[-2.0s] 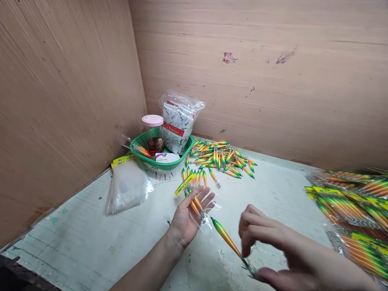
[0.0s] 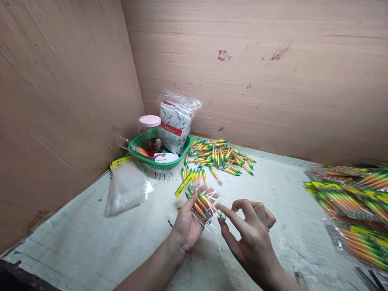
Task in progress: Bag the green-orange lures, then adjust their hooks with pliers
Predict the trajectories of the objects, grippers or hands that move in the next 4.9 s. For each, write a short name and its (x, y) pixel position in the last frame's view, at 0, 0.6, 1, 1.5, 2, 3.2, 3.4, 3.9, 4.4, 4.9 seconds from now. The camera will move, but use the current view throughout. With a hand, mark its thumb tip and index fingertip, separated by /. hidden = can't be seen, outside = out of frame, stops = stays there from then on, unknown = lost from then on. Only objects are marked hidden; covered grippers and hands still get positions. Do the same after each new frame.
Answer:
clear lure bag with yellow header: (201, 208) (202, 209) (201, 208) (196, 205) (200, 207) (199, 205) (199, 204) (205, 209) (209, 211) (235, 237)
green-orange lure: (208, 204) (209, 204) (203, 204) (198, 198) (200, 201) (198, 203) (197, 202) (203, 206) (207, 210) (234, 232)
green-orange lure: (215, 174) (215, 174) (215, 174) (216, 173) (221, 212) (203, 198) (203, 198) (208, 201) (213, 205) (243, 233)
green-orange lure: (204, 177) (204, 177) (204, 177) (204, 177) (204, 177) (205, 175) (220, 180) (223, 209) (222, 204) (247, 235)
left hand: (197, 191)/(204, 186) (199, 193)/(205, 189) (200, 193)/(206, 190) (196, 191)/(200, 188) (201, 194)/(205, 190) (201, 194)/(204, 190) (201, 194)/(204, 191) (206, 198)/(211, 195) (212, 201)/(218, 202) (248, 251)/(234, 225)
right hand: (226, 216)/(219, 207) (224, 213)/(218, 200) (224, 212)/(216, 205) (218, 182)/(217, 183) (239, 235)/(228, 232) (199, 188)/(200, 184) (221, 191)/(220, 189) (239, 229)/(232, 225) (239, 223)/(238, 230) (260, 264)/(260, 279)

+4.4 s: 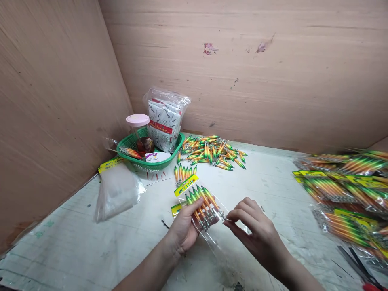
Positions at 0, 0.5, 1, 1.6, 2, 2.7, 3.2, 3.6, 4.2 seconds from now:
clear lure bag with yellow header: (201, 208) (224, 229) (226, 230) stops
green-orange lure: (199, 206) (226, 225) (231, 234) (230, 233) (231, 232) (227, 230) (231, 233) (232, 233) (229, 233)
green-orange lure: (204, 201) (231, 225) (236, 234) (236, 232) (236, 231) (232, 230) (237, 233) (238, 233) (234, 233)
green-orange lure: (212, 200) (238, 227) (241, 234) (241, 233) (241, 232) (238, 229) (243, 233) stops
left hand: (204, 198)/(210, 197) (238, 243)/(227, 219) (233, 270)/(208, 230) (230, 279)/(208, 230) (230, 275)/(206, 228) (230, 276)/(205, 227) (228, 282)/(239, 288) (219, 261)/(223, 274) (216, 234)/(212, 246)
right hand: (229, 217)/(228, 223) (251, 254)/(250, 268) (229, 283)/(226, 287) (223, 290)/outside (222, 285)/(225, 285) (298, 253)/(289, 257) outside/(244, 282) (260, 267)/(256, 277) (255, 242)/(249, 239)

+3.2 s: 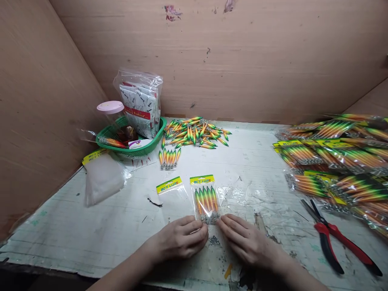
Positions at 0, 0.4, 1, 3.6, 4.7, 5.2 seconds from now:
clear lure bag with yellow header: (206, 200) (208, 201) (207, 202) (316, 172) (311, 170) (341, 131)
left hand: (201, 236)/(210, 240) (195, 223)/(199, 232) (195, 204)/(192, 213) unknown
right hand: (231, 240)/(213, 234) (228, 223)/(225, 230) (229, 205)/(224, 204) (324, 124)/(325, 116) (304, 168)/(320, 161) (320, 130)/(326, 125)

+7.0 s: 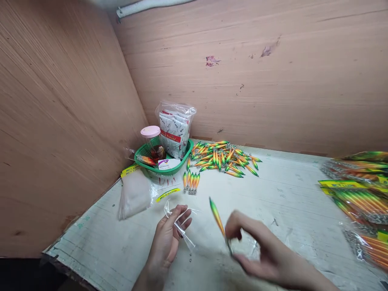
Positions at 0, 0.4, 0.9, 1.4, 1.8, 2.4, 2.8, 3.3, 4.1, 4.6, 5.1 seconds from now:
clear lure bag with yellow header: (176, 215) (203, 210) (202, 213) (198, 217) (191, 233) (182, 233) (193, 226) (198, 228) (185, 236) (180, 231) (192, 231)
green-orange lure: (218, 218) (213, 219) (204, 209) (195, 221) (189, 241) (179, 233) (187, 227) (194, 232) (180, 237) (174, 232) (185, 230)
pair of green-orange lures: (196, 181) (196, 181) (196, 181) (196, 181) (196, 181) (203, 183) (231, 255) (204, 225) (188, 231) (182, 226) (193, 227)
pair of green-orange lures: (190, 180) (190, 180) (190, 180) (190, 180) (190, 180) (190, 180) (190, 180) (190, 180) (190, 180) (211, 196) (213, 211)
left hand: (180, 208)/(182, 207) (205, 213)/(208, 215) (204, 217)/(212, 211) (201, 222)/(206, 211) (184, 224)/(188, 216) (177, 221)/(182, 211) (187, 213)/(194, 207) (195, 219)/(205, 217) (186, 228)/(190, 220) (181, 222)/(184, 216) (197, 223)/(200, 220)
right hand: (231, 244)/(228, 239) (233, 244)/(226, 252) (227, 237)/(215, 234) (223, 245)/(207, 233) (205, 217)/(208, 224) (199, 196)/(200, 195) (258, 284)/(258, 290) (227, 254)/(213, 246) (192, 190)/(193, 188) (217, 211)/(215, 210) unknown

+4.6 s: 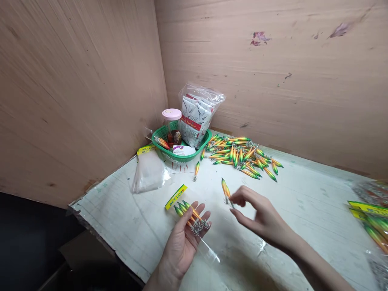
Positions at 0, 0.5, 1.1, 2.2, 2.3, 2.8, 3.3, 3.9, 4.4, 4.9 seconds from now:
clear lure bag with yellow header: (190, 217) (202, 221) (215, 228) (213, 228) stops
green-orange lure: (183, 217) (195, 218) (204, 225) hidden hidden hidden hidden hidden hidden hidden
pair of green-orange lures: (191, 213) (203, 217) (214, 223) hidden hidden hidden hidden hidden hidden hidden
pair of green-orange lures: (227, 192) (227, 206) (226, 226) hidden hidden hidden hidden hidden hidden hidden
left hand: (193, 210)/(195, 204) (208, 214)/(211, 211) (222, 225)/(224, 228) (218, 256)/(233, 236) (221, 258)/(233, 236) (233, 256)/(239, 261) (232, 256)/(239, 261) (220, 248)/(230, 231) (228, 251)/(236, 242) (229, 253)/(237, 241)

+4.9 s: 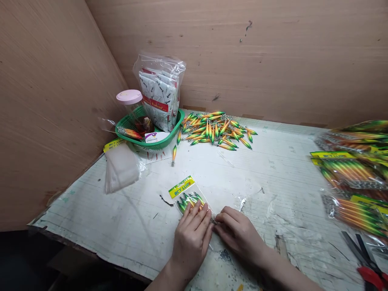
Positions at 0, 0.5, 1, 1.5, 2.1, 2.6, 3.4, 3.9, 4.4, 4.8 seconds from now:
clear lure bag with yellow header: (191, 205) (190, 205) (189, 204) (190, 203) (190, 203) (190, 203) (205, 207) (203, 207) (203, 211) (203, 208)
left hand: (208, 223)/(214, 212) (206, 222)/(213, 210) (206, 221)/(214, 223) (201, 222)/(208, 224) (196, 220)/(199, 201) (197, 225)/(199, 202) (206, 231)/(216, 211) (207, 228)/(216, 212) (193, 238)/(188, 212) (191, 234)/(186, 214)
right hand: (219, 223)/(216, 227) (222, 222)/(218, 226) (218, 216)/(216, 223) (215, 218)/(215, 222) (214, 216)/(213, 223) (212, 215)/(212, 222) (221, 231)/(220, 242) (222, 229)/(218, 237) (219, 244)/(220, 250) (196, 245)/(196, 251)

